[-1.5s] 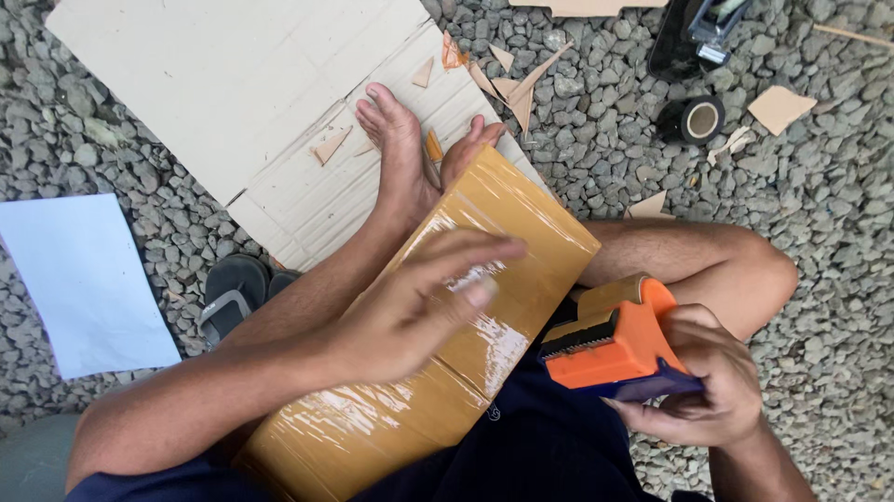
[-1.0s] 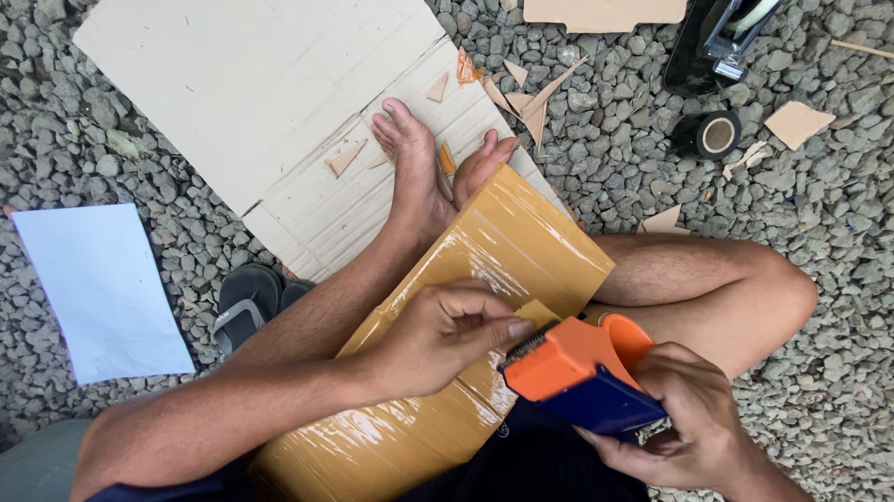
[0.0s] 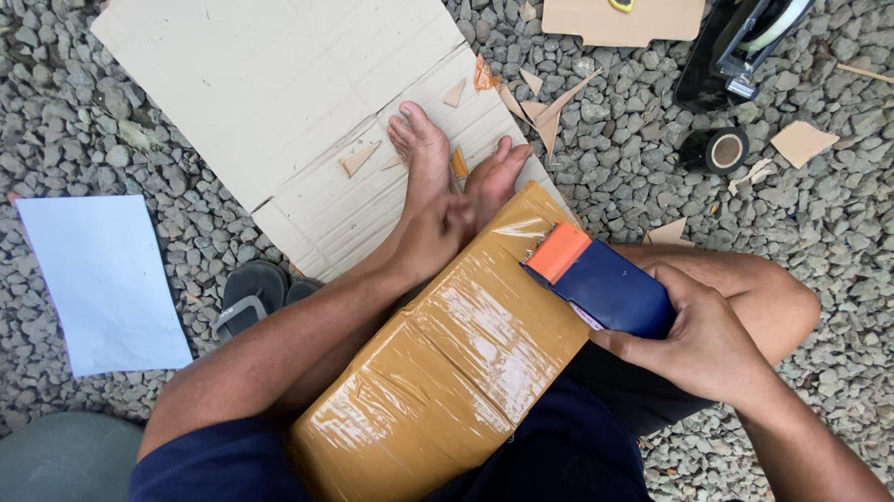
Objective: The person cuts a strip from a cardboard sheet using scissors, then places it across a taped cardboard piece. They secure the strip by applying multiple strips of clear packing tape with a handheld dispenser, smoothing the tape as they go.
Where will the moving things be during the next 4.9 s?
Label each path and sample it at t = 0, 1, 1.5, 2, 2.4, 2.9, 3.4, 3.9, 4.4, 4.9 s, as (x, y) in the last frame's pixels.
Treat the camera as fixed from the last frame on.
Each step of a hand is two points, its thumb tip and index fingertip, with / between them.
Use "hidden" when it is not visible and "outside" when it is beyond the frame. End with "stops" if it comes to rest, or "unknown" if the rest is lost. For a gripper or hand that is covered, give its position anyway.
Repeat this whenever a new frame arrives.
long cardboard package wrapped in brown tape: (440, 356) (457, 357) (461, 347) (462, 355) (452, 364) (484, 442) (484, 404) (530, 415) (742, 456) (800, 133)
orange and blue handheld tape dispenser: (601, 283) (627, 368) (630, 258) (617, 215) stops
left hand: (479, 181)/(456, 150) (525, 216)/(525, 213) (504, 183)/(516, 160) (463, 102)/(537, 127) (453, 125)/(532, 128) (553, 268)/(588, 125) (519, 176)/(421, 95) (428, 157)/(375, 116) (463, 156)/(373, 120) (455, 255)/(519, 222)
right hand: (601, 339)/(614, 298) (628, 418)/(654, 389) (624, 287)/(641, 286) (696, 247)/(692, 234) (524, 335)/(554, 270) (617, 385)/(696, 275) (728, 244)/(653, 211) (730, 203)/(685, 126) outside (676, 248)/(696, 143)

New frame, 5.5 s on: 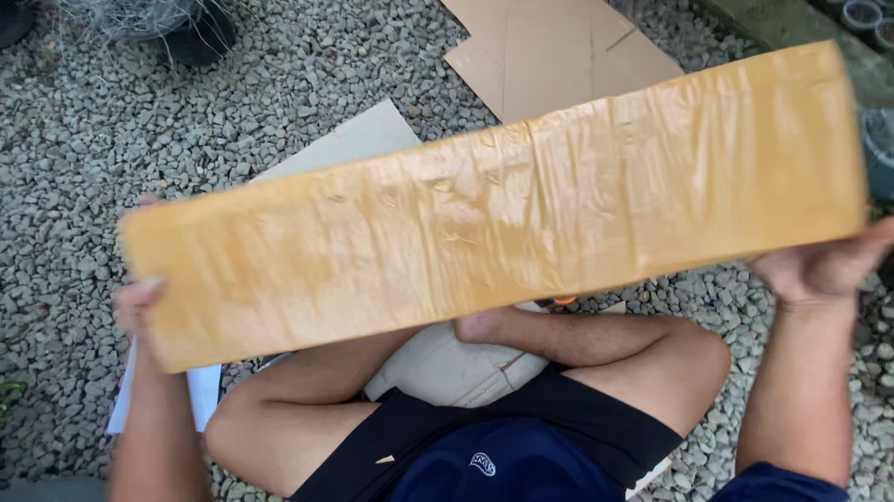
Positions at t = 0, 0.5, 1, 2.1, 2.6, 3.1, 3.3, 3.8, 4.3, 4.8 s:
long cardboard package wrapped in brown tape: (503, 212) (284, 265) (335, 242) (619, 270) (484, 144) (359, 150) (316, 152) (307, 136) (333, 178) (344, 192)
right hand: outside/(785, 143) (579, 244)/(538, 223) (670, 219)/(635, 186) (658, 216)/(651, 185) (476, 189)/(489, 162) (518, 239)/(484, 224) (489, 240)/(462, 236) (483, 238)/(447, 237) (472, 242)/(443, 251) (452, 240)/(457, 245)

